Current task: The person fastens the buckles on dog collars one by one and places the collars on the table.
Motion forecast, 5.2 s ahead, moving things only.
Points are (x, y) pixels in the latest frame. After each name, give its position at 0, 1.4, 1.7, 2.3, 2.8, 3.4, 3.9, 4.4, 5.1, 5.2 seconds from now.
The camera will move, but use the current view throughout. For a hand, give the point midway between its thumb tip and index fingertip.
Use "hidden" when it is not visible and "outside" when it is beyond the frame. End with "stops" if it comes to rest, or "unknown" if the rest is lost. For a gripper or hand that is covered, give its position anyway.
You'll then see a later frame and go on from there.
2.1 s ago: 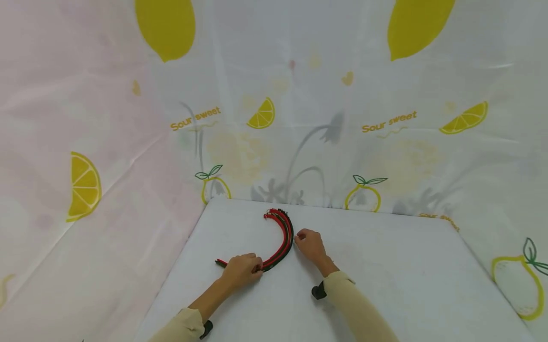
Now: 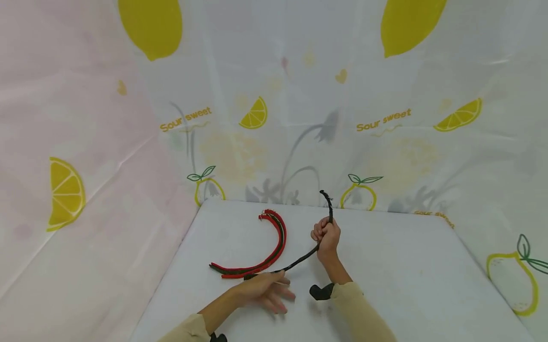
black dog collar: (313, 251) (291, 262) (291, 261) (292, 257) (292, 263) (290, 260) (289, 264) (288, 268) stops
left hand: (282, 281) (272, 215) (278, 220) (281, 223) (289, 225) (288, 225) (285, 226) (283, 231) (288, 234) (288, 234)
right hand: (319, 227) (308, 215) (305, 218) (299, 221) (288, 230) (292, 231) (292, 228) (290, 230) stops

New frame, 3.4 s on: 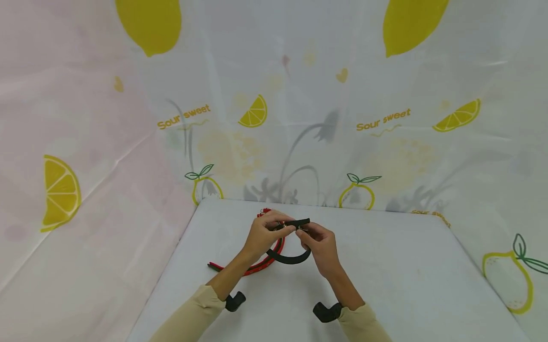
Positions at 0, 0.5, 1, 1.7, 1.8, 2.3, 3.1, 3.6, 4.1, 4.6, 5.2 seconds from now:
left hand: (288, 225) (286, 225) (284, 231) (289, 234) (289, 234) (282, 234) (288, 234) (289, 236) (284, 234) (284, 237) (285, 240)
right hand: (292, 230) (292, 227) (290, 230) (289, 232) (289, 233) (296, 231) (307, 227) (291, 234) (299, 231) (294, 240) (290, 241)

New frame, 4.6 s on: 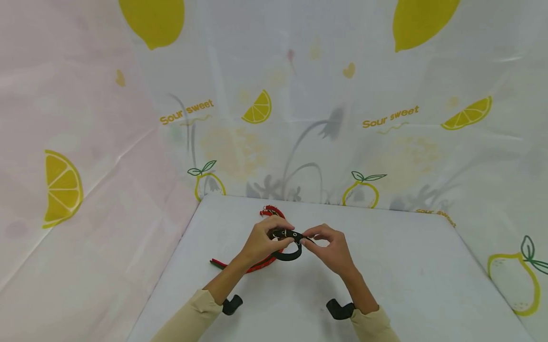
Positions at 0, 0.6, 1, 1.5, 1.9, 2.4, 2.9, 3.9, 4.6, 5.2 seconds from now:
black dog collar: (289, 256) (290, 262) (292, 260) (294, 269) (296, 268) (298, 267) (299, 267) (297, 271) (291, 268) (305, 271)
right hand: (298, 239) (294, 240) (291, 243) (292, 243) (296, 243) (299, 237) (294, 234) (303, 227) (298, 234) (308, 232)

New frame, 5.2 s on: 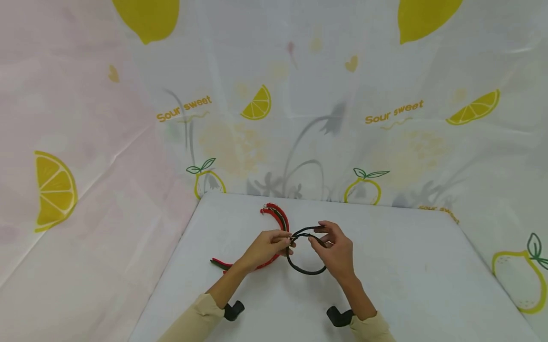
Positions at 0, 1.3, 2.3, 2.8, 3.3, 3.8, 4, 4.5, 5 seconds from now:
black dog collar: (307, 272) (316, 249) (313, 242) (313, 242) (317, 245) stops
left hand: (287, 239) (286, 242) (283, 250) (283, 252) (283, 252) (284, 253) (283, 255) stops
right hand: (309, 232) (328, 233) (332, 230) (332, 231) (333, 231) (323, 225) (311, 223) (289, 232) (283, 236)

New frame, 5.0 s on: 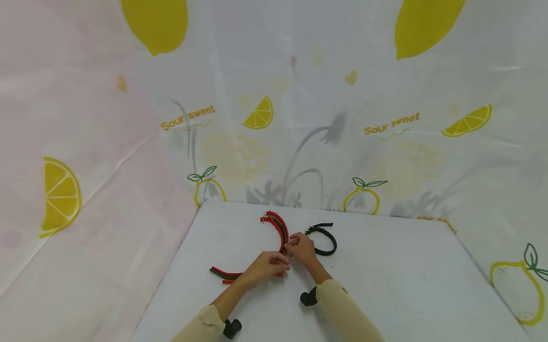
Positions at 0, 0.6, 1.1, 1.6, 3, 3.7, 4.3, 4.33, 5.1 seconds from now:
red dog collar: (285, 250) (292, 258) (293, 252) (290, 238) (302, 254) (297, 262) (298, 274) (298, 274) (298, 267)
left hand: (284, 267) (288, 274) (286, 271) (274, 252) (270, 236) (267, 237) (289, 262) (290, 263) (299, 261)
right hand: (283, 244) (286, 248) (293, 242) (310, 230) (333, 230) (331, 239) (324, 244) (323, 245) (315, 251)

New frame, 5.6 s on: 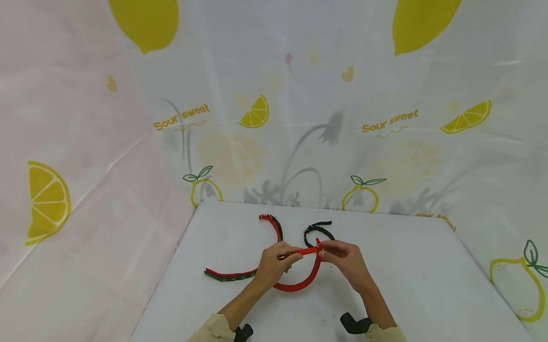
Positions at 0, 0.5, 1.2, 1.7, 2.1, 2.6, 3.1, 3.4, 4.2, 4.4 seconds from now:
right hand: (315, 249) (313, 250) (313, 252) (312, 252) (310, 250) (309, 253) (307, 257) (305, 260) (301, 262) (306, 261)

